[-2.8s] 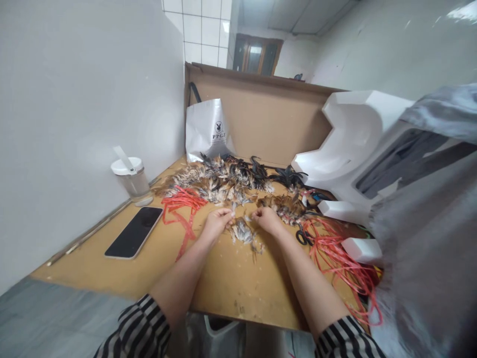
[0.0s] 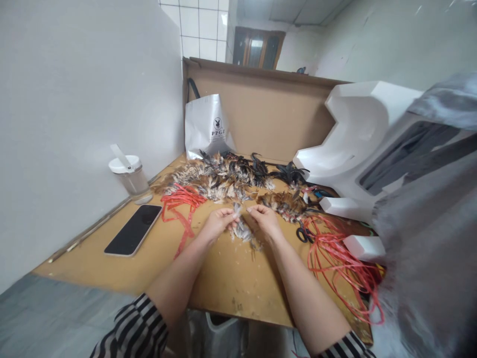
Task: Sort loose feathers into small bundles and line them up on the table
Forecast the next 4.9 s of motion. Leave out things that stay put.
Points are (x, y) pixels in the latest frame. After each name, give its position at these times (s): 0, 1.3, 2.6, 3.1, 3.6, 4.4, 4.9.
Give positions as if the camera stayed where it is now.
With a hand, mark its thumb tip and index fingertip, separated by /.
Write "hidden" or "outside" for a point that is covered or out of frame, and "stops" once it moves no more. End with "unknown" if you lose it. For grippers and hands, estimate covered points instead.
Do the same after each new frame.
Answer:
small bundle of grey-brown feathers: (237, 210) (236, 209) (239, 213) (242, 214) (242, 214) (226, 206) (227, 207)
left hand: (239, 215)/(239, 219) (236, 214)/(236, 214) (238, 218)/(240, 218) (242, 221)/(241, 222) (244, 221)/(242, 222) (229, 208)/(227, 209) (231, 210)/(229, 211)
right hand: (248, 209)/(249, 213) (241, 214)/(241, 217) (241, 216)/(244, 218) (242, 216)/(245, 218) (241, 215)/(244, 218) (251, 213)/(252, 218) (253, 223)/(253, 226)

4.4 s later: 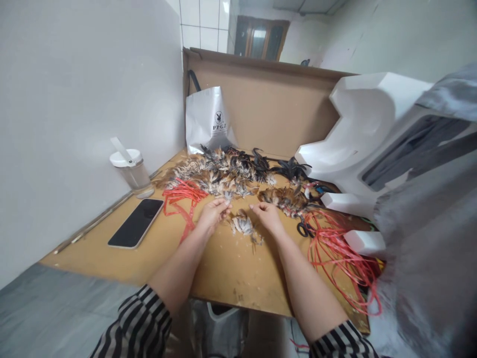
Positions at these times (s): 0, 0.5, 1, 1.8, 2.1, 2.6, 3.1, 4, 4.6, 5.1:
small bundle of grey-brown feathers: (227, 201) (228, 201) (230, 201) (232, 202) (236, 205) (236, 203) (243, 208) (240, 206) (239, 205) (234, 202)
left hand: (230, 202)/(228, 204) (232, 204)/(230, 206) (233, 206)/(231, 206) (234, 208)/(233, 206) (236, 213)/(237, 212) (238, 210)/(237, 209) (243, 214)/(244, 214) (241, 212)/(242, 212) (240, 211)/(240, 212) (237, 209)/(237, 209)
right hand: (252, 207)/(253, 213) (254, 217)/(254, 220) (254, 215)/(253, 218) (261, 207)/(260, 208) (257, 206)/(256, 207) (251, 205)/(253, 205) (245, 208)/(247, 212) (244, 206)/(245, 209) (247, 206)/(247, 210) (252, 219)/(254, 224)

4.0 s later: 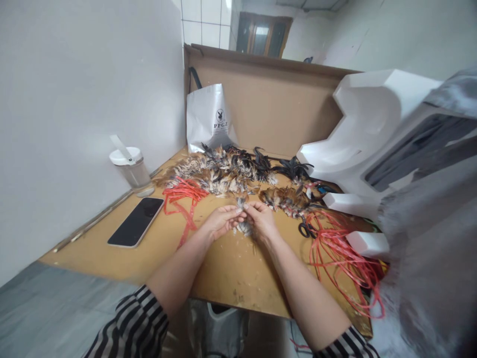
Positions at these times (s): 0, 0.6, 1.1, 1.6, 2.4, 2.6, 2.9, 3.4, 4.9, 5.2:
right hand: (245, 206)/(246, 209) (248, 206)/(248, 210) (253, 219)/(255, 224) (252, 213)/(252, 216) (250, 203)/(250, 207) (247, 206)/(247, 212) (243, 207)/(244, 209) (248, 206)/(250, 210) (256, 230)/(251, 227) (260, 228)/(256, 228)

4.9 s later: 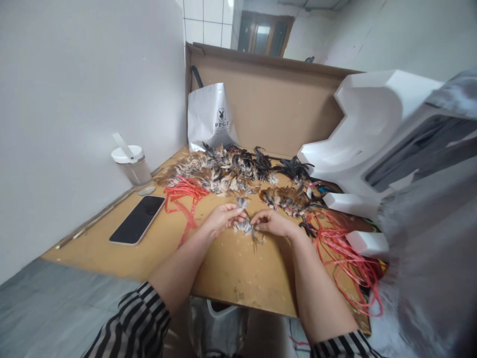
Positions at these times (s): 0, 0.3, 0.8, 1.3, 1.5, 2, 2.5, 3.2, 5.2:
left hand: (242, 211)/(242, 213) (244, 213)/(244, 213) (247, 218)/(246, 219) (247, 215)/(245, 218) (243, 212)/(243, 214) (247, 216)/(244, 218) (244, 214)/(242, 215) (237, 205)/(235, 204) (238, 205)/(236, 207)
right hand: (256, 229)/(251, 226) (260, 227)/(257, 227) (259, 226)/(256, 225) (258, 219)/(256, 217) (259, 219)/(257, 219) (257, 220)/(255, 219) (256, 220)/(254, 220) (244, 206)/(247, 208) (254, 220)/(259, 226)

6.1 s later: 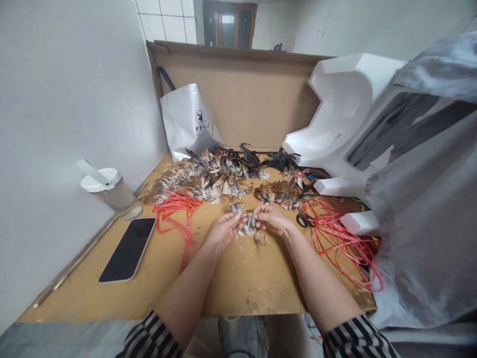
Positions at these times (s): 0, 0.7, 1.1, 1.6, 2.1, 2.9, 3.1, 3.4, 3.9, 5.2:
left hand: (241, 217)/(240, 216) (240, 218)/(241, 216) (241, 220)/(242, 217) (240, 219)/(240, 216) (239, 220)/(240, 218) (234, 215)/(233, 214) (234, 215)/(232, 215) (232, 213)/(229, 213) (240, 219)/(237, 219) (243, 222)/(245, 221)
right hand: (254, 218)/(255, 217) (254, 214)/(254, 208) (258, 206)/(261, 201) (257, 210)/(258, 204) (261, 207)/(264, 202) (242, 221)/(242, 218) (245, 215)/(246, 216) (252, 208)/(253, 213) (252, 214)/(251, 217) (245, 215)/(249, 218)

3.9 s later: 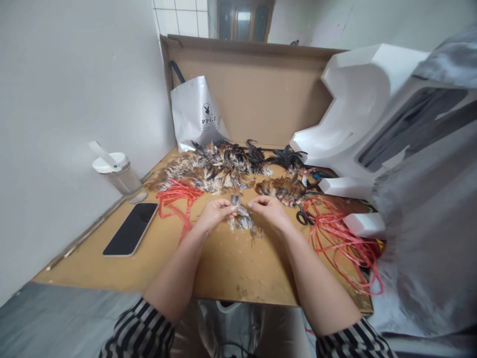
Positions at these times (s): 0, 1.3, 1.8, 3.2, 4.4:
right hand: (249, 204)/(249, 207) (242, 204)/(246, 208) (241, 206)/(242, 204) (246, 215)/(248, 217) (244, 203)/(247, 207)

